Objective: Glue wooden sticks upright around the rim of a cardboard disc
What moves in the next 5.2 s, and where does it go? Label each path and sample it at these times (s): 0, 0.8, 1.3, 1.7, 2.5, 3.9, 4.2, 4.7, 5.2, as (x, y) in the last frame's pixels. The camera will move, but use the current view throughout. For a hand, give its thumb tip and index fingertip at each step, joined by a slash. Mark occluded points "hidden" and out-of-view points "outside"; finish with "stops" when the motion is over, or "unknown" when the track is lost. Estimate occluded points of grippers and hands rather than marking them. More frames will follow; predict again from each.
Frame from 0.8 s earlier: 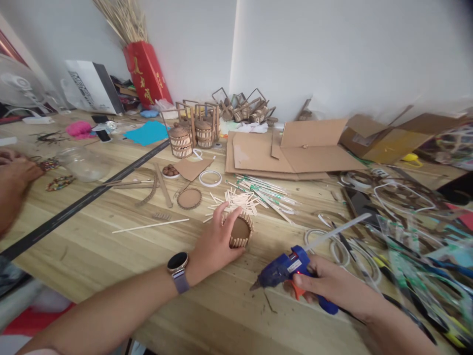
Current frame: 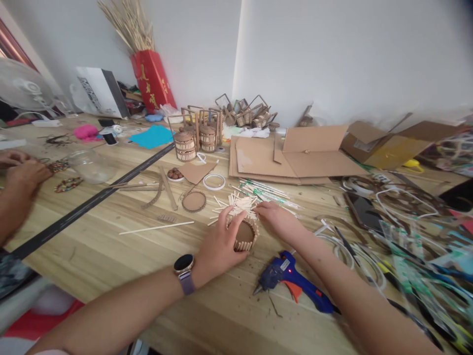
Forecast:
right hand: (261, 215)/(253, 216) (268, 241)/(265, 246) (259, 244)/(254, 251) (256, 242)/(253, 244) (254, 242)/(238, 233) (250, 245)/(241, 242) stops

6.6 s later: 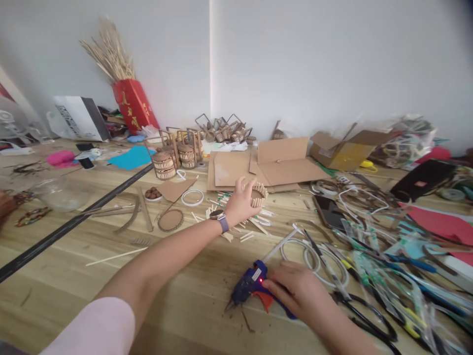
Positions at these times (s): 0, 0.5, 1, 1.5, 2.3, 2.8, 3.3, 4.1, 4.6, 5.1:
blue hot glue gun: (255, 280) (255, 280) (255, 280) (257, 280) (276, 240) (282, 245) (276, 270) (268, 283) stops
brown cardboard disc with rim: (170, 220) (170, 220) (170, 220) (170, 220) (191, 230) (225, 263) (220, 258) stops
left hand: (259, 210)/(255, 181) (256, 233)/(250, 227) (230, 227)/(227, 212) (214, 220)/(215, 207) (200, 241)/(198, 215) (226, 282)/(236, 250) (217, 277)/(232, 244) (222, 278)/(232, 244) stops
right hand: (263, 280)/(272, 291) (265, 281)/(276, 293) (266, 282)/(276, 293) (269, 282)/(285, 294) (284, 262)/(290, 258) (282, 262)/(287, 263) (264, 285)/(263, 284) (258, 294)/(259, 289) stops

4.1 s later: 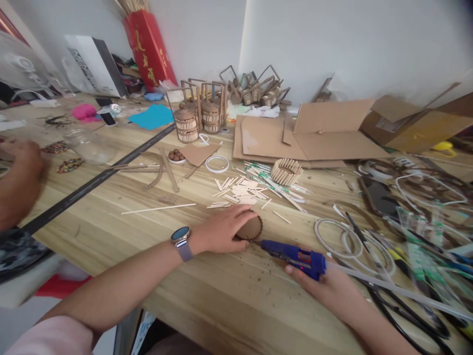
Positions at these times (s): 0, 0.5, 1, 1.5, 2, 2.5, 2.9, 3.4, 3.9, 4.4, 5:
blue hot glue gun: (299, 258) (298, 258) (298, 259) (297, 260) (295, 266) (280, 266) stops
short wooden stick: (282, 218) (282, 218) (282, 218) (282, 218) (282, 218) (282, 218) (279, 216) (260, 238) (256, 239) stops
right hand: (286, 265)/(284, 260) (285, 265)/(284, 258) (284, 265)/(283, 259) (284, 265)/(284, 262) (293, 269)/(296, 287) (289, 226)/(292, 230) (284, 217)/(279, 214) (266, 238)/(264, 242) (262, 238)/(261, 244) (259, 236)/(260, 243) (277, 234)/(283, 242)

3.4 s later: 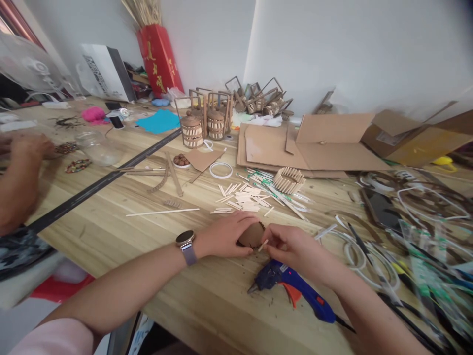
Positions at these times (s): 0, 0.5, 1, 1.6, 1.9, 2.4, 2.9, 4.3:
blue hot glue gun: (285, 275) (285, 275) (285, 275) (285, 275) (285, 271) (297, 256) (317, 253) (302, 261)
short wooden stick: (262, 246) (258, 246) (257, 245) (258, 244) (258, 244) (254, 241) stops
right hand: (268, 246)/(266, 250) (264, 246)/(263, 252) (261, 244)/(262, 251) (280, 242)/(286, 251) (309, 292)/(314, 291) (316, 279)/(311, 268) (300, 264)/(309, 275) (287, 267)/(280, 262)

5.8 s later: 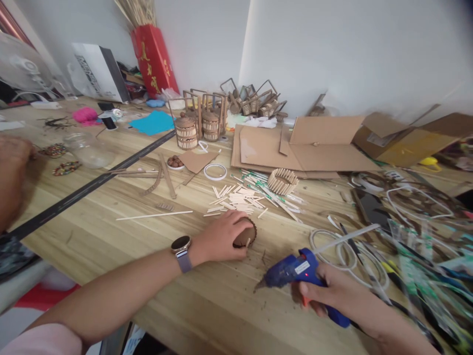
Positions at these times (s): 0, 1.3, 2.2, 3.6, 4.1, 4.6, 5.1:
blue hot glue gun: (299, 270) (283, 272) (283, 272) (283, 272) (289, 265) (294, 258) (300, 258)
short wooden stick: (262, 213) (266, 223) (252, 242) stops
right hand: (294, 281)/(301, 303) (273, 223)/(267, 224) (255, 242)/(253, 246) (276, 251)/(289, 263) unknown

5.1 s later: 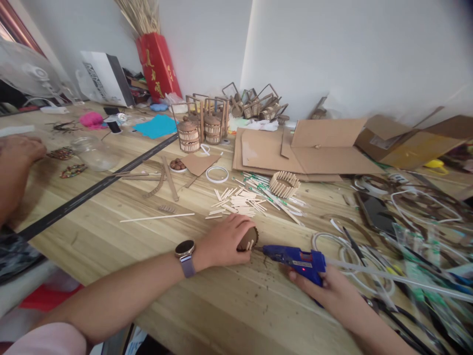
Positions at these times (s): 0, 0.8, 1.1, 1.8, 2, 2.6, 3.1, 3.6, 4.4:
blue hot glue gun: (302, 261) (297, 261) (298, 261) (298, 262) (301, 257) (289, 271) (285, 274) stops
right hand: (286, 272)/(284, 272) (285, 270)/(277, 265) (285, 268)/(276, 261) (283, 268)/(276, 263) (284, 264)/(277, 252) (290, 266)/(309, 288) (266, 222)/(250, 211) (267, 224)/(263, 229) (264, 240)/(260, 244)

